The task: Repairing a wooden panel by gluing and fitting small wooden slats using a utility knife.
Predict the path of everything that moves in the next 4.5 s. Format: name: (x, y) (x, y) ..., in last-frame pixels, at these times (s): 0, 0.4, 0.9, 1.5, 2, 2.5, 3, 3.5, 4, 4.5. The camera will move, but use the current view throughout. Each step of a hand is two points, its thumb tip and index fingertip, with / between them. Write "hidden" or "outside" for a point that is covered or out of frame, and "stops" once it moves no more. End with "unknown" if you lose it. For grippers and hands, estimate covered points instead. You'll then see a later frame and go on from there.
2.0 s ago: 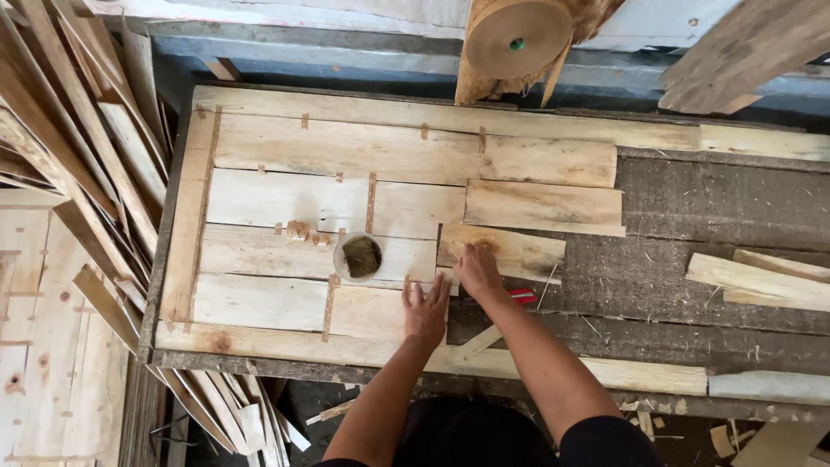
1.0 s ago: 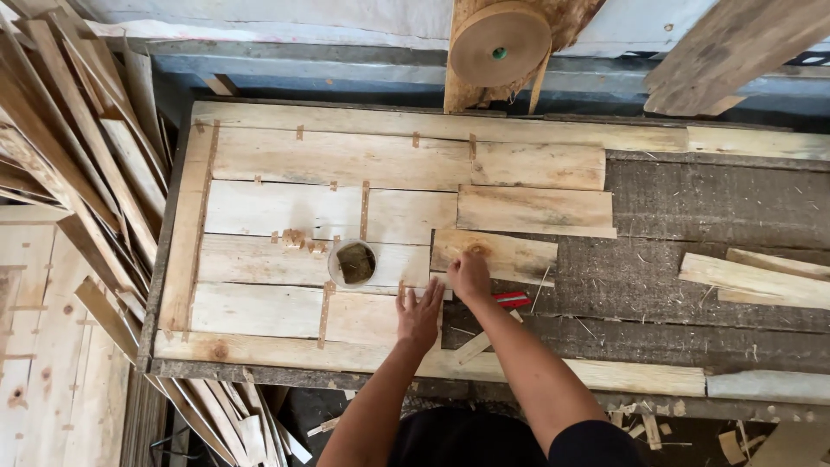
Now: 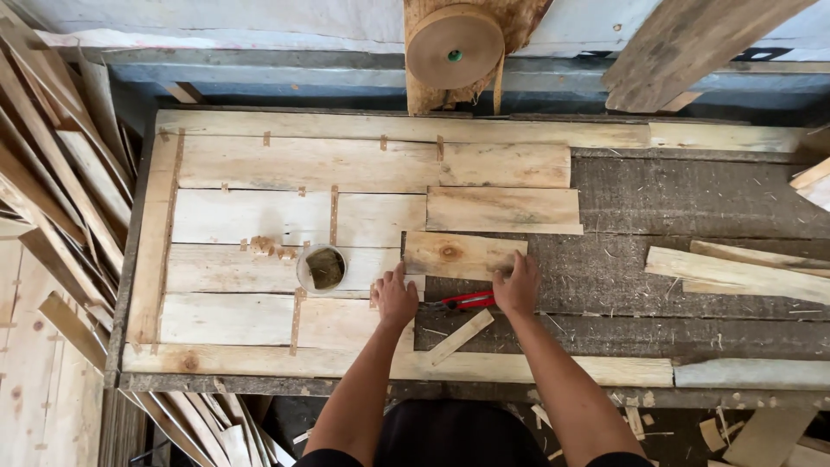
left hand: (412, 284)/(401, 263) (412, 285)/(404, 264) (405, 282)/(403, 263) (409, 283)/(403, 261) (411, 284)/(403, 262) (412, 294)/(411, 273) (410, 298)/(413, 276) (400, 292)/(405, 276) (398, 297)/(407, 282) (400, 301)/(408, 283)
right hand: (497, 271)/(517, 250) (495, 271)/(516, 248) (493, 270)/(517, 247) (492, 269)/(514, 246) (493, 269)/(515, 244) (460, 268)/(466, 242) (439, 282)/(424, 258) (437, 277)/(429, 260) stops

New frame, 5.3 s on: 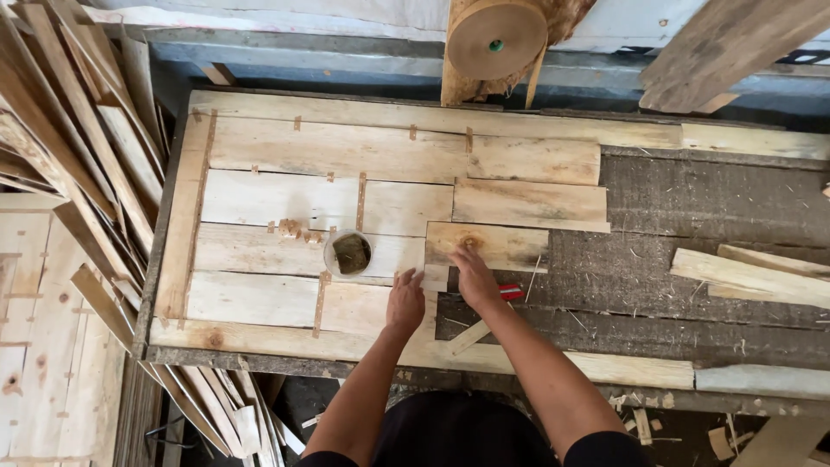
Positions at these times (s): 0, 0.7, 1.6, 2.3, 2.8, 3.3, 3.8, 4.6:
clear plastic cup with sponge: (348, 254) (348, 254) (348, 254) (343, 249) (351, 251) (489, 250) (606, 272) (620, 268)
curled length of brown paper tape: (297, 231) (297, 231) (297, 231) (281, 225) (281, 225) (382, 253) (505, 282) (524, 280)
left hand: (419, 290)/(421, 272) (426, 286)/(422, 293) (411, 280)/(408, 281) (311, 246)/(302, 236) (322, 243)/(318, 238) (429, 255)/(428, 251) (555, 279)/(550, 266) (554, 292)/(555, 283)
right hand: (466, 268)/(451, 253) (455, 281)/(463, 285) (436, 277)/(432, 269) (369, 253)/(377, 231) (377, 254)/(382, 240) (506, 266)/(511, 256) (619, 290)/(630, 282) (564, 286)/(560, 275)

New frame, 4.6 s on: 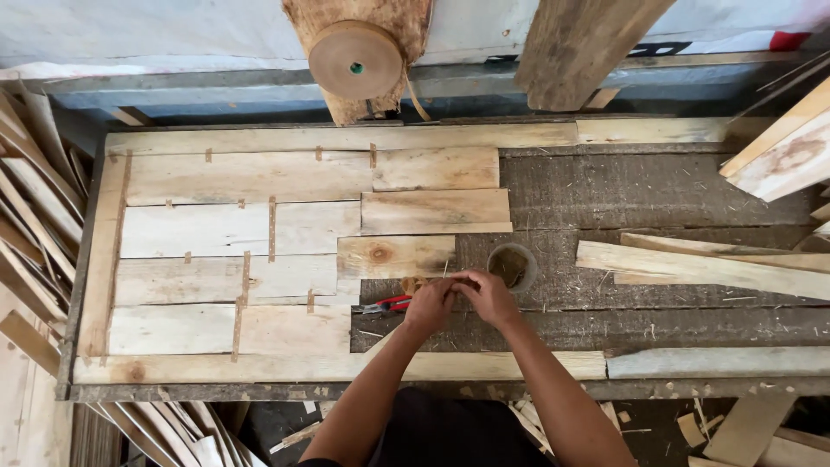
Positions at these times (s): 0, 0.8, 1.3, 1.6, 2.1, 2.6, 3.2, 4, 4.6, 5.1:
curled length of brown paper tape: (414, 284) (421, 275) (423, 283) (421, 293) (435, 293) (456, 301) (481, 310) stops
short strip of brown paper tape: hidden hidden hidden hidden hidden (482, 271) (504, 264) (504, 267) (483, 263) (484, 259)
left hand: (453, 293)/(455, 284) (420, 280)/(419, 270) (416, 282)/(420, 278) (413, 284)/(412, 279) (434, 281)/(431, 283) (465, 274)/(467, 263) (488, 256)/(490, 271) (485, 289)/(477, 292) (491, 276)/(478, 279) (491, 276)/(476, 274)
right hand: (456, 286)/(453, 275) (447, 273)/(446, 269) (429, 279)/(429, 273) (425, 284)/(429, 280) (440, 280)/(442, 278) (489, 262)/(487, 263) (518, 257)/(520, 243) (523, 250)/(523, 248) (506, 264)/(533, 254) (494, 266)/(540, 240)

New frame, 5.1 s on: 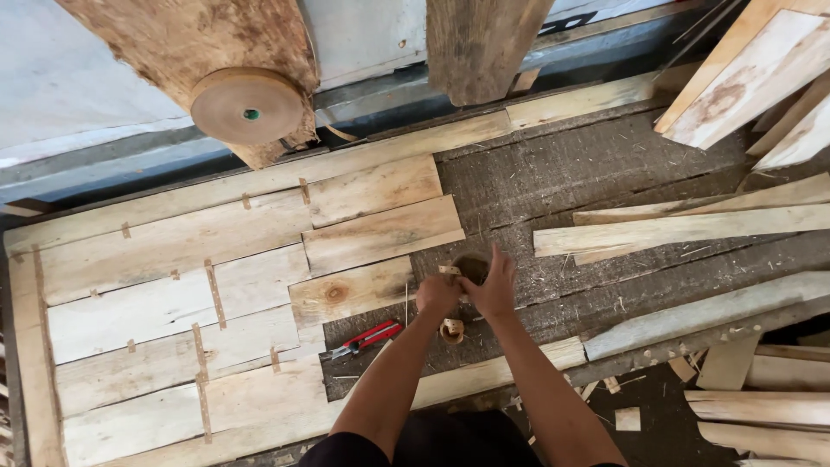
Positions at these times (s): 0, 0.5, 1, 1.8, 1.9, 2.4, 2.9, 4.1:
short strip of brown paper tape: (450, 271) (459, 269) (471, 266) (469, 274) (467, 273) (466, 281) (477, 268) (462, 290)
left hand: (461, 287)/(446, 288) (468, 292)/(454, 302) (475, 277)/(463, 274) (457, 289)/(455, 275) (458, 286)/(450, 271) (457, 285)/(452, 271) (473, 274)/(466, 258) (446, 312)/(439, 296)
right hand: (459, 280)/(499, 243) (471, 271)/(475, 265) (480, 268)/(487, 270) (479, 279)/(482, 274) (478, 279)/(481, 273) (467, 287)/(503, 267) (475, 275)/(503, 259) (473, 267)/(511, 257)

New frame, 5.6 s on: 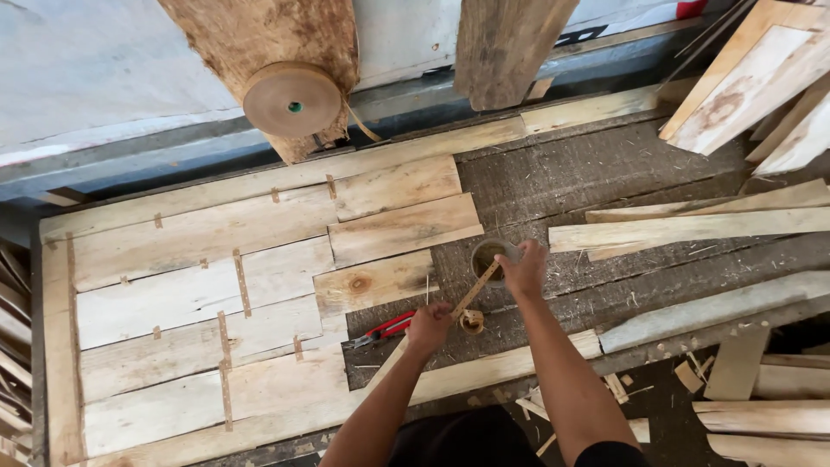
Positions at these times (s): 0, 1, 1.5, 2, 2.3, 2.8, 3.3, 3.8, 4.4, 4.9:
short strip of brown paper tape: (476, 288) (390, 279) (363, 255) (355, 246) (352, 242) stops
left hand: (453, 317)/(448, 308) (386, 319)/(387, 322) (373, 296)/(376, 300) (369, 280)/(372, 282) (366, 281)/(364, 289) (359, 276)/(353, 282) (359, 275)/(352, 283) (357, 278)/(351, 283) (356, 284)/(350, 286) (333, 234)/(326, 212)
right hand: (496, 258)/(524, 247) (396, 234)/(400, 237) (356, 217)/(363, 215) (345, 210)/(351, 211) (343, 207)/(348, 207) (343, 208)/(350, 207) (344, 208)/(350, 208) (344, 209)/(352, 208) (342, 209)/(350, 197) (343, 208)/(352, 196)

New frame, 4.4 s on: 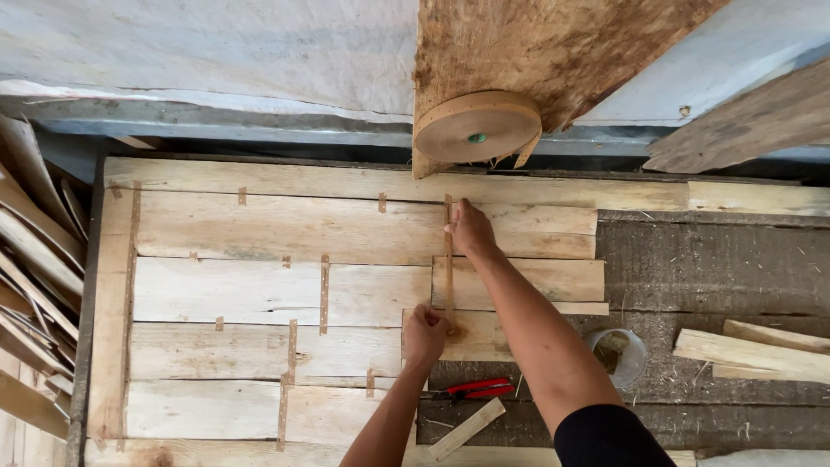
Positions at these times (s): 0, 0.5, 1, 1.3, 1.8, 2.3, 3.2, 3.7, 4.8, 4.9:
left hand: (445, 320)/(437, 321) (432, 257)/(430, 229) (438, 254)/(433, 220) stops
right hand: (444, 228)/(458, 216) (446, 226)/(460, 216) (447, 227)/(461, 218) (447, 226)/(461, 216) (451, 221)/(460, 218) (445, 226)/(464, 221) (445, 234)/(465, 221) (446, 240)/(464, 221) (449, 252)/(458, 224) (449, 253)/(457, 223)

